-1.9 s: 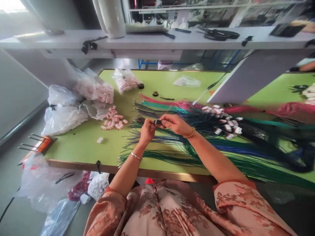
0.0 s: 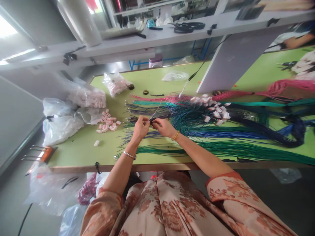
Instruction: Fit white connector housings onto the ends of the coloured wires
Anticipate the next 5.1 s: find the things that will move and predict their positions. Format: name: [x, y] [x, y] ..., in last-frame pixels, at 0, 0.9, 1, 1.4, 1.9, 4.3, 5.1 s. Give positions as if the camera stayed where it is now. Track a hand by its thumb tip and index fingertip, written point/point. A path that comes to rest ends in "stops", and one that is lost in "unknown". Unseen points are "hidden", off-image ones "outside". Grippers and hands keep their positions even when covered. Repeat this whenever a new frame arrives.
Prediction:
black tape roll: [154, 124] [154, 121] [154, 122] [149, 120] [145, 115] [144, 134] [144, 133]
bundle of dark brown wires: [138, 119] [138, 119] [137, 120] [137, 121] [137, 121] [150, 112] [143, 121]
right hand: [152, 124]/[151, 127] [151, 122]/[151, 120] [152, 126]/[152, 123] [144, 116]/[148, 115] [143, 114]/[144, 107] [151, 115]/[151, 111] [197, 101]/[201, 105]

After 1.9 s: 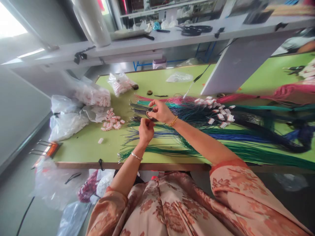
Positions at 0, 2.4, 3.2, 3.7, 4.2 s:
black tape roll: [150, 114] [147, 133] [148, 133] [148, 132] [113, 131]
bundle of dark brown wires: [140, 120] [153, 112] [146, 120] stops
right hand: [148, 113]/[149, 107] [155, 114]/[155, 110] [201, 103]/[205, 107] [199, 104]/[200, 105] [181, 112]/[184, 106]

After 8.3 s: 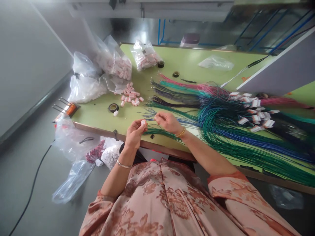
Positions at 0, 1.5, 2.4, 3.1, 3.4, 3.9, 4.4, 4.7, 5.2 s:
white connector housing: [143, 123] [144, 121] [149, 120] [150, 120] [153, 120] [150, 119] [150, 119] [150, 119] [152, 117]
single blue wire: [153, 117] [146, 116] [154, 121] [153, 120] [156, 120] hidden hidden hidden hidden
single dark brown wire: hidden hidden hidden hidden hidden hidden [151, 100] [147, 101] [157, 118]
left hand: [147, 123]/[144, 121] [146, 123]/[145, 120] [153, 121]/[150, 118] [154, 120]/[150, 119] [157, 120]/[153, 118] [153, 120]/[150, 118] [153, 119]/[151, 118] [153, 119]/[150, 117] [154, 119]/[152, 115]
right hand: [155, 120]/[156, 123] [149, 116]/[149, 117] [156, 123]/[157, 124] [154, 123]/[156, 125] [156, 121]/[157, 123] [168, 106]/[167, 108] [154, 102]/[153, 103] [148, 101]/[148, 103] [158, 120]/[159, 121]

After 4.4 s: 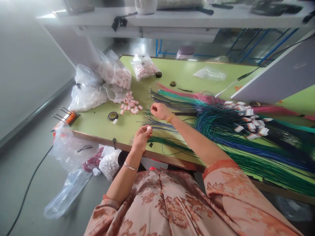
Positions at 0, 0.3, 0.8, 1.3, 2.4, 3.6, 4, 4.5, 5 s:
white connector housing: [149, 128] [149, 128] [151, 126] [152, 127] [154, 126] [153, 126] [153, 127] [154, 122] [156, 122]
single dark brown wire: [150, 109] [145, 111] [155, 127] [156, 128] hidden hidden hidden hidden hidden
left hand: [152, 128]/[149, 127] [151, 128]/[149, 126] [153, 128]/[151, 124] [154, 128]/[152, 125] [157, 126]/[154, 125] [156, 127]/[154, 125] [156, 127]/[153, 125] [157, 123]/[155, 120] [159, 124]/[156, 120]
right hand: [152, 111]/[151, 112] [146, 110]/[147, 112] [157, 129]/[157, 130] [158, 131]/[159, 132] [162, 122]/[162, 125] [168, 109]/[166, 110] [154, 106]/[154, 107] [161, 123]/[162, 123] [163, 125]/[164, 126]

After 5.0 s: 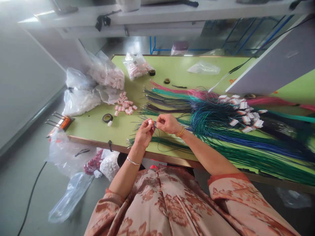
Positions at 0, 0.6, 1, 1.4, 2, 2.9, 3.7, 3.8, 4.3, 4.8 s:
white connector housing: [150, 122] [152, 123] [153, 121] [152, 122] [152, 121] [156, 115] stops
left hand: [153, 123]/[150, 120] [155, 122]/[152, 121] [156, 120]/[154, 120] [155, 121]/[152, 121] [155, 121]/[152, 119] [160, 115]/[156, 113] stops
right hand: [157, 125]/[158, 125] [156, 125]/[158, 127] [157, 118]/[158, 120] [151, 102]/[151, 103] [152, 101]/[152, 103] [161, 117]/[162, 118] [160, 117]/[160, 119] [160, 117]/[160, 119] [165, 100]/[163, 101] [166, 97]/[165, 98]

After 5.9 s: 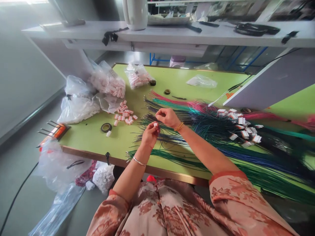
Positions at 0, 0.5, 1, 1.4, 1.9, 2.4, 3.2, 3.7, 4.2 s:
right hand: [156, 117]/[157, 118] [162, 125]/[162, 126] [161, 127]/[161, 129] [161, 127]/[161, 129] [161, 126]/[161, 128] [167, 104]/[167, 106] [166, 95]/[166, 97] [159, 116]/[160, 117] [163, 125]/[164, 127]

